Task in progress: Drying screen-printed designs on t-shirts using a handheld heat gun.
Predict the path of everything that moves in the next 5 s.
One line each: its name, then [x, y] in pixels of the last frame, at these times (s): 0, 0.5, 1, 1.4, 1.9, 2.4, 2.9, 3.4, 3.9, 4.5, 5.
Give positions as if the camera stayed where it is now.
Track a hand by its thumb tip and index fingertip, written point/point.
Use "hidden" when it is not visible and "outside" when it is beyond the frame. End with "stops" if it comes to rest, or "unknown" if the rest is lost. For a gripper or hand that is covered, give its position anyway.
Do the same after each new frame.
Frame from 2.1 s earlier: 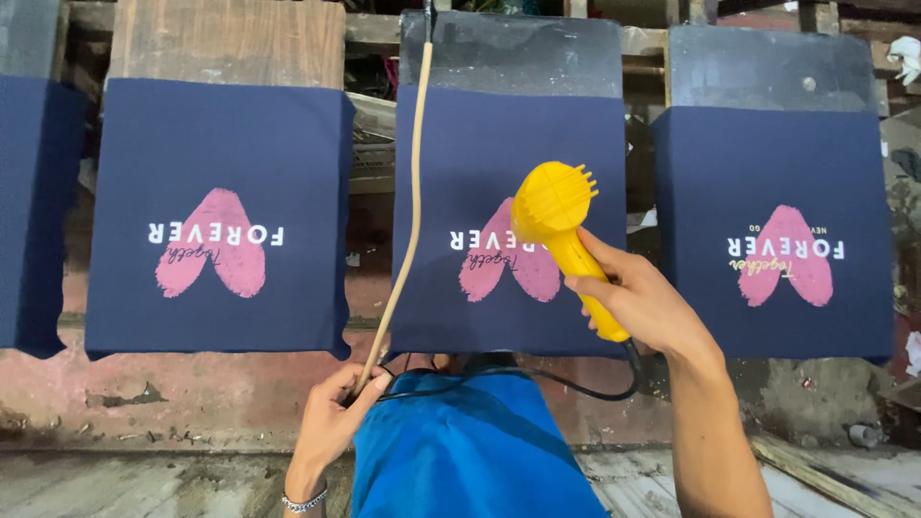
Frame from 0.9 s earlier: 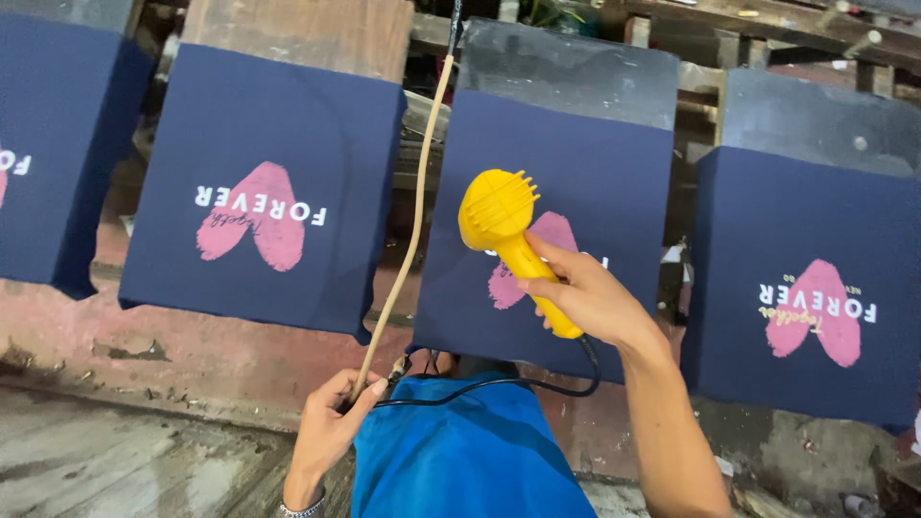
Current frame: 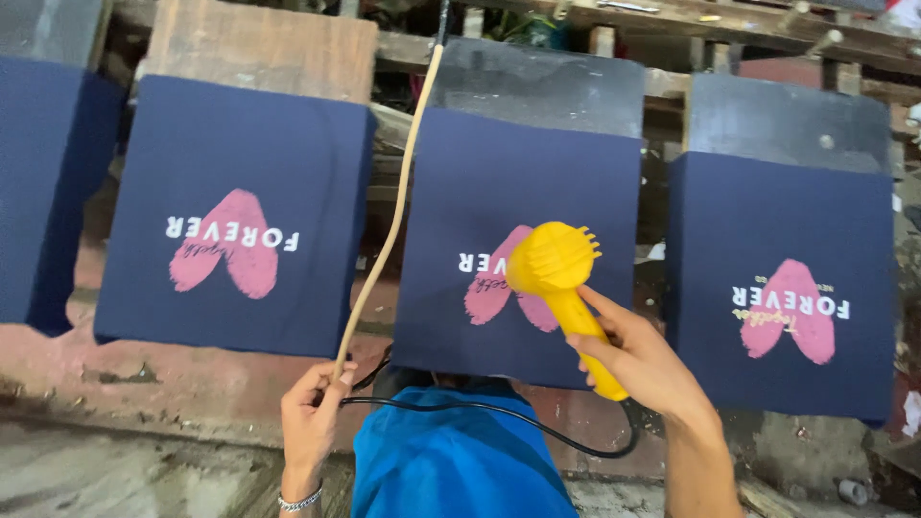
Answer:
yellow heat gun: [560, 288] [374, 256] [243, 262] [213, 261] [208, 234] [200, 261] [197, 233] [190, 252] [177, 234] [167, 224] [151, 234]
beige power cable: [399, 210] [159, 211] [48, 184] [71, 178] [75, 183] [65, 176] [50, 175] [52, 184] [41, 184] [33, 182] [29, 182]
left hand: [344, 375]/[356, 366] [178, 378]/[173, 408] [14, 369]/outside outside outside outside outside outside outside outside outside
right hand: [573, 340]/[571, 286] [399, 343]/[398, 266] [248, 334]/[269, 268] [212, 328]/[239, 264] [200, 309]/[237, 247] [200, 328]/[226, 261] [204, 305]/[225, 243] [199, 315]/[215, 255] [190, 303]/[204, 244] [183, 291]/[196, 233] [166, 291]/[179, 235]

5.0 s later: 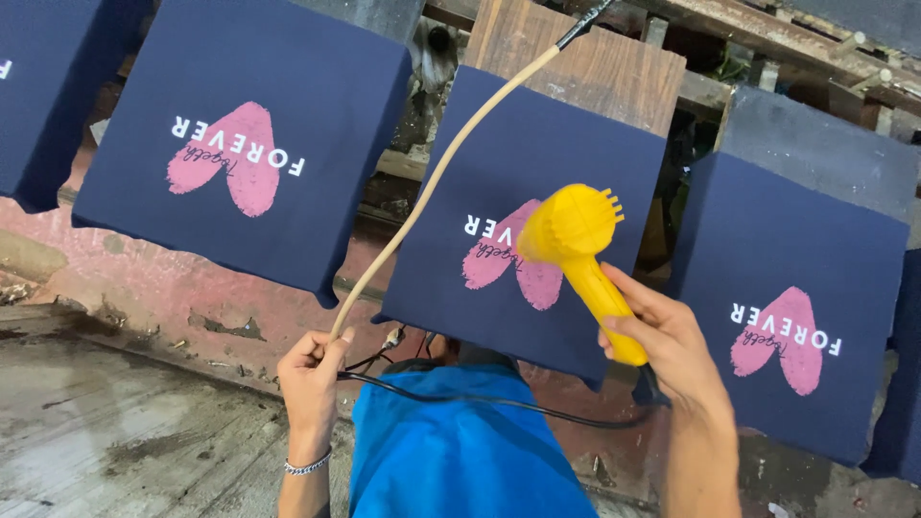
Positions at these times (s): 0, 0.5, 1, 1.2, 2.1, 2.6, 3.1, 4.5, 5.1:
yellow heat gun: [577, 256] [580, 240] [550, 242] [553, 252] [532, 243] [504, 234] [551, 232] [623, 253] [607, 255]
beige power cable: [436, 174] [434, 171] [427, 165] [428, 163] [414, 162] [414, 163] [434, 165] [475, 159] [479, 154]
left hand: [348, 332]/[344, 359] [340, 334]/[336, 361] [338, 328]/[337, 354] [336, 327]/[332, 355] [325, 330]/[325, 353] [324, 333]/[327, 354] [337, 332]/[334, 360] [376, 314]/[366, 344] [375, 309]/[374, 337]
right hand: [606, 320]/[602, 262] [606, 311]/[602, 252] [582, 306]/[577, 250] [588, 311]/[579, 255] [569, 303]/[557, 248] [548, 289]/[535, 238] [587, 296]/[577, 246] [650, 323]/[649, 270] [643, 318]/[635, 267]

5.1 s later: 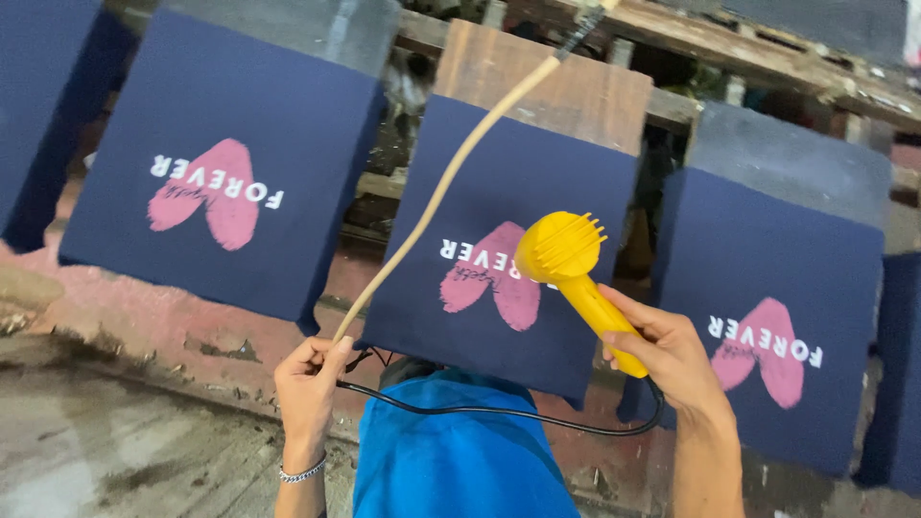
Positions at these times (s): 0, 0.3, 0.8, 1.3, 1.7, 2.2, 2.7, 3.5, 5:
yellow heat gun: [571, 278] [488, 248] [312, 217] [206, 186] [198, 178] [185, 187] [177, 180] [154, 169] [155, 172]
beige power cable: [443, 184] [390, 179] [223, 150] [109, 101] [87, 82] [90, 93] [69, 79] [64, 85] [78, 91]
left hand: [346, 340]/[345, 367] [292, 350]/[300, 376] [90, 308]/[105, 338] outside outside outside outside outside outside
right hand: [607, 339]/[600, 288] [530, 298]/[514, 252] [345, 274]/[346, 223] [211, 249]/[238, 202] [193, 244]/[227, 199] [182, 246]/[216, 202] [171, 247]/[205, 200] [152, 229]/[185, 184] [162, 231]/[185, 187]

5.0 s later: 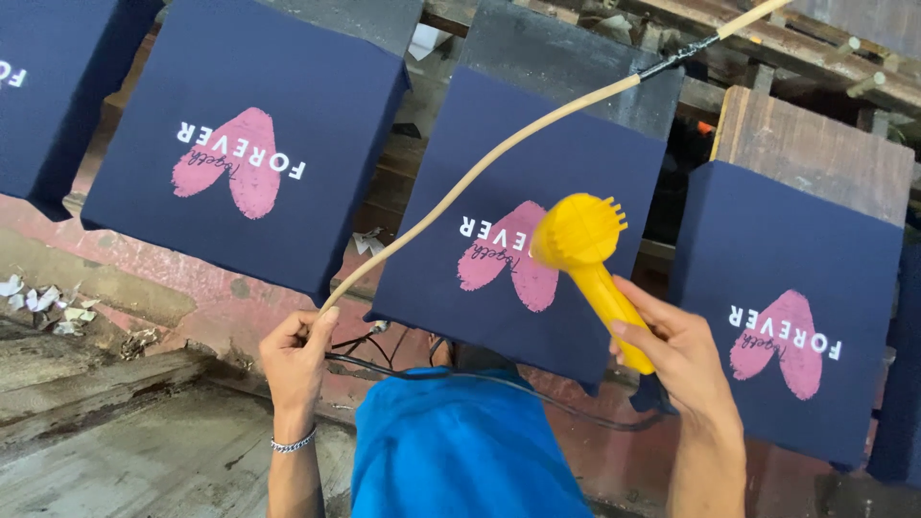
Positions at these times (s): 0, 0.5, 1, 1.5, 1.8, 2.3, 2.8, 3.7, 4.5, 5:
yellow heat gun: [586, 265] [566, 244] [553, 258] [541, 236] [527, 233] [517, 238] [507, 226] [504, 242] [570, 253] [508, 241]
beige power cable: [473, 173] [473, 173] [471, 172] [452, 170] [453, 182] [442, 176] [443, 178] [436, 173] [460, 187] [462, 163]
left hand: [335, 312]/[337, 331] [334, 315]/[335, 334] [333, 313]/[333, 331] [312, 320]/[314, 340] [308, 326]/[310, 346] [299, 331]/[301, 346] [294, 332]/[295, 347] [295, 337]/[302, 350] [317, 329]/[322, 342] [317, 309]/[326, 332]
right hand: [613, 328]/[619, 282] [596, 307]/[603, 261] [586, 314]/[590, 269] [572, 302]/[575, 255] [558, 295]/[562, 248] [556, 295]/[558, 248] [542, 287]/[545, 239] [552, 294]/[549, 250] [612, 317]/[611, 275] [553, 289]/[545, 247]

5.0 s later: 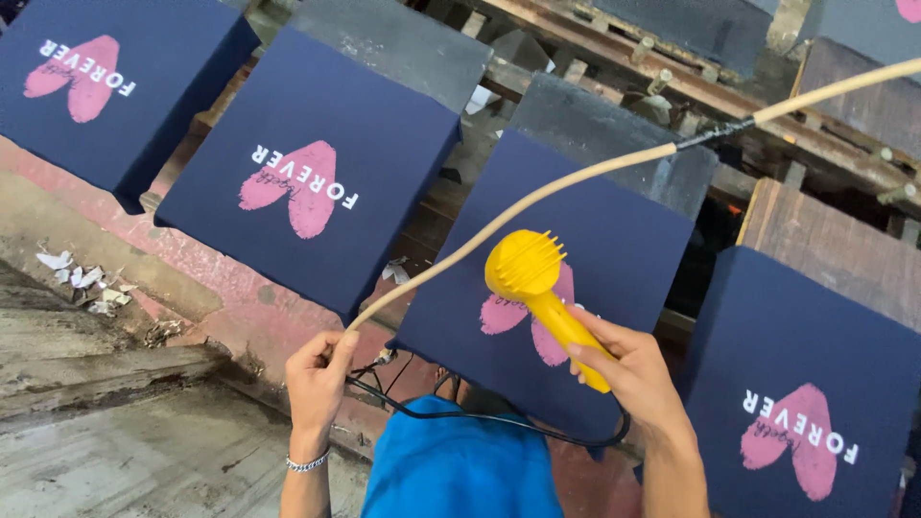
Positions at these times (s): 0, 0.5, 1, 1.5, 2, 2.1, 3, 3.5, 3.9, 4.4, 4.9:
yellow heat gun: [537, 295] [422, 232] [320, 176] [215, 126] [194, 130] [195, 112] [180, 110] [189, 130] [199, 121] [210, 126] [235, 127]
beige power cable: [504, 217] [514, 247] [309, 119] [80, 1] [69, 9] [86, 23] [32, 111] outside [102, 17] [164, 44] [166, 44]
left hand: [353, 332]/[356, 355] [372, 313]/[371, 309] [122, 188]/[135, 201] outside outside outside outside outside outside [32, 146]/[13, 174] [53, 152]/[44, 180]

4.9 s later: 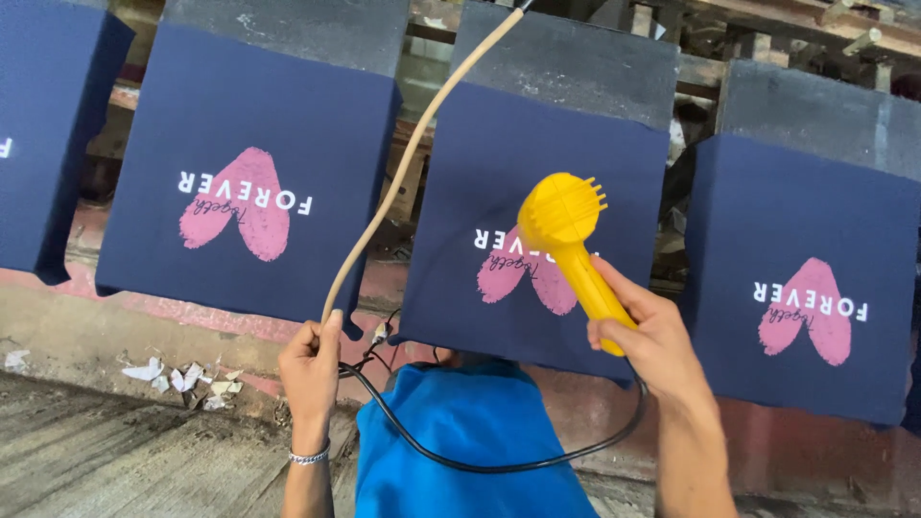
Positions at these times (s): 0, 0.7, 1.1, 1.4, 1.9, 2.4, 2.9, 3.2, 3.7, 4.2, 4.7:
yellow heat gun: [567, 246] [595, 264] [606, 273] [612, 276] [638, 275] [637, 258] [654, 289] [666, 294] [652, 267] [514, 249] [671, 288]
beige power cable: [406, 160] [439, 163] [448, 168] [449, 164] [465, 164] [470, 161] [462, 164] [462, 166] [459, 164] [442, 171] [478, 163]
left hand: [335, 320]/[339, 353] [358, 319]/[343, 358] [363, 319]/[349, 357] [367, 316]/[358, 354] [378, 313]/[373, 348] [384, 312]/[370, 349] [381, 313]/[374, 348] [380, 312]/[370, 348] [376, 315]/[372, 349] [363, 325]/[358, 360] [395, 311]/[378, 349]
right hand: [600, 333]/[595, 265] [622, 344]/[621, 273] [638, 353]/[634, 284] [643, 357]/[639, 288] [660, 361]/[662, 288] [657, 348]/[662, 278] [679, 371]/[686, 300] [689, 374]/[696, 306] [667, 350]/[677, 283] [554, 322]/[540, 259] [688, 374]/[696, 311]

